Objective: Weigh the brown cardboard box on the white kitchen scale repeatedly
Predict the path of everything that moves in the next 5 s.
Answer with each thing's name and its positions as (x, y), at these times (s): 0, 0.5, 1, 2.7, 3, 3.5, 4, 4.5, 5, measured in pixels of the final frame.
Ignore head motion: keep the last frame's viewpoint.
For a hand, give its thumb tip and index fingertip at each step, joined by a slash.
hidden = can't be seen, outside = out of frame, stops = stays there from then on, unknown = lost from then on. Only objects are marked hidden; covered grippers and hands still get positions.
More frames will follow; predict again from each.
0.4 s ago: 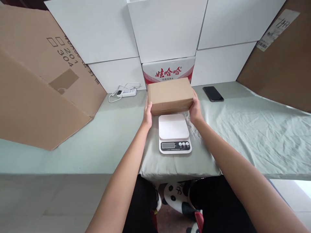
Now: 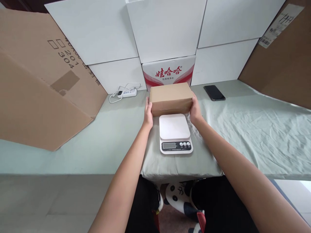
brown cardboard box: (171, 98) (171, 99) (171, 97) (177, 113) (177, 113) (177, 113) (177, 113) (178, 112) (178, 105)
left hand: (149, 101)/(148, 95) (145, 101)/(149, 98) (146, 100)/(155, 99) (132, 118)/(139, 111) (120, 115)/(128, 109) (130, 117)/(138, 111) (139, 119)/(149, 112) (143, 120)/(155, 114) (145, 113)/(155, 105)
right hand: (193, 96)/(189, 91) (197, 97)/(192, 94) (194, 96)/(187, 93) (222, 117)/(219, 103) (241, 110)/(239, 99) (222, 113)/(217, 101) (212, 116)/(206, 105) (203, 118)/(202, 105) (202, 111)/(201, 98)

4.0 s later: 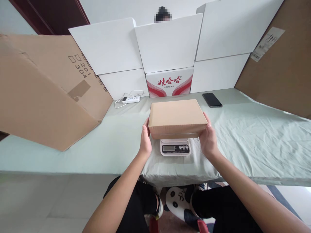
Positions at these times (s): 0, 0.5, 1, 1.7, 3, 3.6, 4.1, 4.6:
brown cardboard box: (177, 118) (177, 118) (177, 112) (172, 104) (172, 106) (172, 106) (172, 101) (173, 113)
left hand: (142, 123)/(151, 117) (146, 124)/(156, 119) (147, 118)/(157, 111) (146, 109)/(155, 104) (148, 109)/(157, 104) (146, 108)/(157, 104) (145, 107)/(155, 101) (140, 119)/(152, 110)
right hand: (207, 122)/(202, 111) (200, 123)/(199, 111) (199, 117)/(198, 105) (188, 106)/(187, 98) (190, 104)/(185, 100) (189, 105)/(185, 101) (190, 104)/(187, 97) (192, 122)/(191, 110)

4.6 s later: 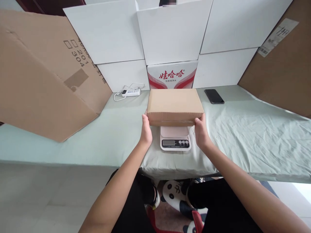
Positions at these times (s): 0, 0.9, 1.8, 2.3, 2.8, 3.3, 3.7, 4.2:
left hand: (141, 112)/(153, 104) (145, 120)/(153, 112) (146, 120)/(153, 112) (144, 119)/(152, 112) (144, 119)/(152, 112) (145, 119)/(154, 112) (145, 119)/(155, 112) (141, 117)/(148, 110)
right hand: (194, 117)/(193, 105) (199, 123)/(197, 111) (199, 122)/(197, 111) (199, 122)/(198, 110) (199, 122)/(197, 111) (200, 122)/(199, 111) (201, 122)/(199, 111) (206, 119)/(204, 109)

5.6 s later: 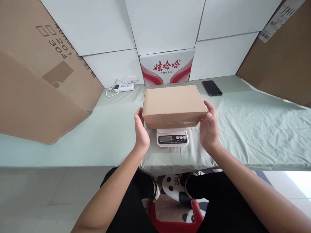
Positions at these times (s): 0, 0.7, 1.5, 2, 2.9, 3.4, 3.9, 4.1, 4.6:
brown cardboard box: (174, 107) (174, 107) (174, 107) (173, 107) (173, 105) (172, 82) (170, 91) stops
left hand: (133, 113)/(142, 106) (134, 113)/(147, 105) (137, 113)/(148, 106) (135, 112)/(149, 106) (137, 113)/(150, 108) (139, 93)/(148, 87) (148, 96)/(151, 94) (148, 98)/(151, 94) (147, 97)/(147, 94)
right hand: (207, 111)/(203, 102) (203, 112)/(201, 102) (201, 113)/(200, 102) (199, 113)/(199, 103) (198, 111)/(195, 102) (191, 94)/(194, 81) (184, 95)/(186, 88) (185, 95)/(187, 88) (187, 93)/(189, 87)

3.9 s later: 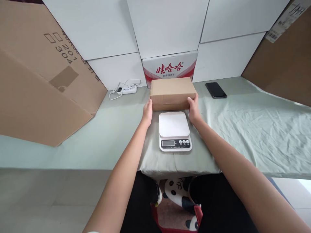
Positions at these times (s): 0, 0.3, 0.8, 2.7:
brown cardboard box: (173, 94) (172, 95) (171, 95) (179, 110)
left hand: (150, 99)/(154, 97) (151, 101)/(154, 97) (149, 100)/(149, 96) (140, 120)/(152, 110)
right hand: (187, 98)/(189, 90) (188, 99)/(190, 91) (190, 96)/(192, 90) (202, 124)/(200, 109)

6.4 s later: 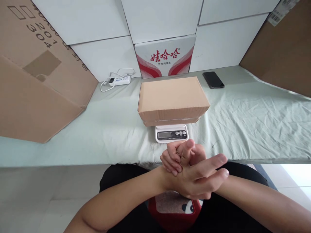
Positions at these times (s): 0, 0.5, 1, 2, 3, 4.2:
brown cardboard box: (173, 102) (173, 102) (173, 102) (172, 71) (168, 86) (168, 86)

